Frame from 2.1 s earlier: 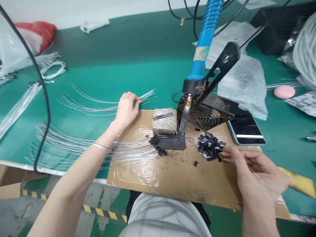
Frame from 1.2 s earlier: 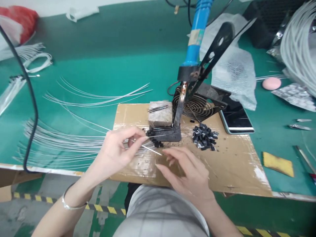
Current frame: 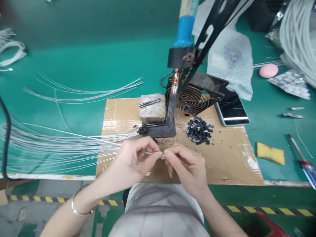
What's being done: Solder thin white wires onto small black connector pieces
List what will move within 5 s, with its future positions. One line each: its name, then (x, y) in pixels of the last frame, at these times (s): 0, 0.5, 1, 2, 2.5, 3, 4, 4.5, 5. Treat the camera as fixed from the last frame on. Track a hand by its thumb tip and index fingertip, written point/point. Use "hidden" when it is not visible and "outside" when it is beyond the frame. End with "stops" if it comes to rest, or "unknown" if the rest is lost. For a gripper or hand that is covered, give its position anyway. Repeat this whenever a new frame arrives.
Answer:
pair of thin white wires: (95, 140) (100, 136) (100, 139) (101, 140) (101, 141) (101, 141) (101, 141) stops
thin silver solder wire: (189, 168) (193, 159) (192, 158) (194, 158) (194, 158) (194, 159) (196, 159) (195, 161) (232, 174)
left hand: (161, 153)/(159, 161) (159, 147)/(157, 152) (159, 147)/(157, 152) (159, 148)/(160, 152) (160, 146)/(160, 150) stops
right hand: (168, 151)/(163, 163) (166, 148)/(163, 147) (164, 148)/(162, 148) (168, 146)/(164, 150) (171, 145)/(165, 146) (167, 147)/(165, 149) (169, 146)/(167, 150) (173, 146)/(165, 148) (207, 144)/(206, 144)

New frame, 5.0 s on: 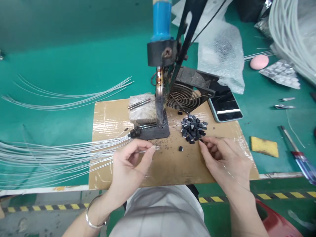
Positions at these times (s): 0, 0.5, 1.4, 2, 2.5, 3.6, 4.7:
pair of thin white wires: (89, 153) (88, 154) (89, 151) (90, 150) (91, 142) (91, 135) (89, 135)
small black connector: (200, 140) (191, 142) (160, 147) (162, 145) (162, 137) (162, 129) (161, 129)
thin silver solder wire: (227, 171) (226, 158) (192, 158) (194, 164) (186, 158) (192, 151) (190, 150)
left hand: (153, 150)/(154, 153) (152, 149)/(154, 153) (155, 149)/(158, 155) (156, 147)/(157, 152) (154, 139)/(154, 143) (155, 129)/(155, 133) (156, 130)/(156, 134)
right hand: (202, 142)/(201, 142) (191, 142)/(194, 142) (161, 146)/(156, 145) (178, 144)/(164, 136) (175, 146)/(178, 154) (171, 139)/(179, 148) (171, 138)/(178, 146)

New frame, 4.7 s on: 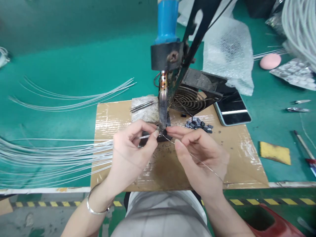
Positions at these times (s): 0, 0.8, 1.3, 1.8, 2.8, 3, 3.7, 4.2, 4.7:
thin silver solder wire: (195, 157) (193, 157) (194, 158) (193, 158) (192, 160) (192, 161) (190, 162) stops
right hand: (174, 143)/(182, 152) (173, 143)/(180, 152) (172, 143)/(179, 153) (172, 143)/(179, 151) (172, 143)/(177, 151) (171, 144)/(175, 151) (171, 144)/(172, 151) stops

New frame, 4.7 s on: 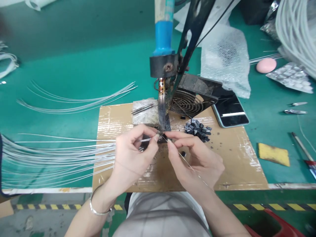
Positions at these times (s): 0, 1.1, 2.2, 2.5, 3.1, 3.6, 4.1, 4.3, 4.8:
pair of thin white wires: (91, 140) (83, 146) hidden hidden hidden hidden hidden hidden hidden
pair of thin white wires: hidden hidden (79, 109) (69, 112) (77, 143) (81, 150) (85, 150) (87, 151) (91, 153)
small black connector: (164, 136) (151, 140) hidden hidden hidden hidden hidden hidden hidden
thin silver solder wire: (187, 163) (236, 157) (252, 165) (250, 165) (205, 174) (189, 170) stops
left hand: (157, 138)/(158, 143) (143, 143)/(148, 147) (118, 93)/(115, 94) (105, 88)/(102, 89) (131, 155)/(125, 164) (141, 158)/(137, 167) (151, 158)/(156, 160) (157, 157)/(156, 164) (156, 155)/(153, 159)
right hand: (169, 145)/(170, 151) (216, 133)/(209, 138) (242, 133)/(216, 138) (238, 133)/(214, 137) (177, 156)/(173, 161) (157, 160)/(162, 166) (163, 157)/(165, 167) (164, 155)/(165, 165) (164, 157)/(158, 156)

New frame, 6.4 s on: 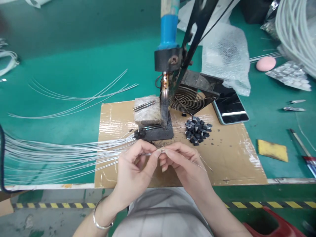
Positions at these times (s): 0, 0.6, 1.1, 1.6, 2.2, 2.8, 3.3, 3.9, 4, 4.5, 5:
small black connector: hidden hidden hidden hidden hidden hidden hidden (184, 150) (184, 151) (186, 145) (178, 145)
thin silver solder wire: (193, 162) (193, 165) (192, 167) (196, 161) (197, 163) (196, 163) (183, 156) (215, 175) (217, 177) (226, 172) (212, 161)
left hand: (160, 153)/(159, 159) (161, 152)/(160, 157) (162, 151)/(158, 156) (160, 154)/(159, 160) (159, 153)/(158, 158) (159, 153)/(159, 157) (159, 152)/(159, 155) (158, 151)/(159, 153) stops
right hand: (166, 150)/(163, 155) (166, 150)/(164, 154) (164, 153)/(162, 154) (166, 154)/(165, 157) (168, 153)/(165, 154) (168, 151)/(165, 155) (187, 145)/(169, 152) (185, 151)/(184, 151) (185, 150)/(186, 154) (187, 148)/(185, 146) (178, 145)/(178, 147)

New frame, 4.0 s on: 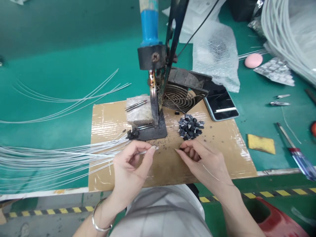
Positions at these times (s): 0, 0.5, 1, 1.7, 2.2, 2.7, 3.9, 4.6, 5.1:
pair of thin white wires: (90, 155) (89, 155) (89, 152) (92, 151) (92, 151) (92, 152) (88, 142) (89, 140) (88, 139)
small black connector: (178, 149) (180, 143) (170, 144) (161, 150) (161, 151) (161, 151) (158, 134) (158, 131) (158, 129)
thin silver solder wire: (210, 173) (218, 168) (203, 158) (194, 160) (193, 161) (192, 161) (183, 151) (188, 154) (187, 153)
left hand: (151, 151)/(152, 153) (151, 148)/(151, 150) (152, 148)/(151, 151) (157, 152)/(156, 155) (157, 152)/(156, 158) (157, 153)/(155, 157) (153, 136)/(151, 140) (154, 133)/(152, 137) (153, 131)/(152, 134)
right hand: (179, 149)/(180, 152) (181, 146)/(179, 144) (171, 144)/(171, 146) (160, 146)/(163, 149) (158, 146)/(163, 151) (158, 147)/(163, 151) (178, 140)/(174, 153) (167, 139)/(172, 149) (165, 137)/(172, 147)

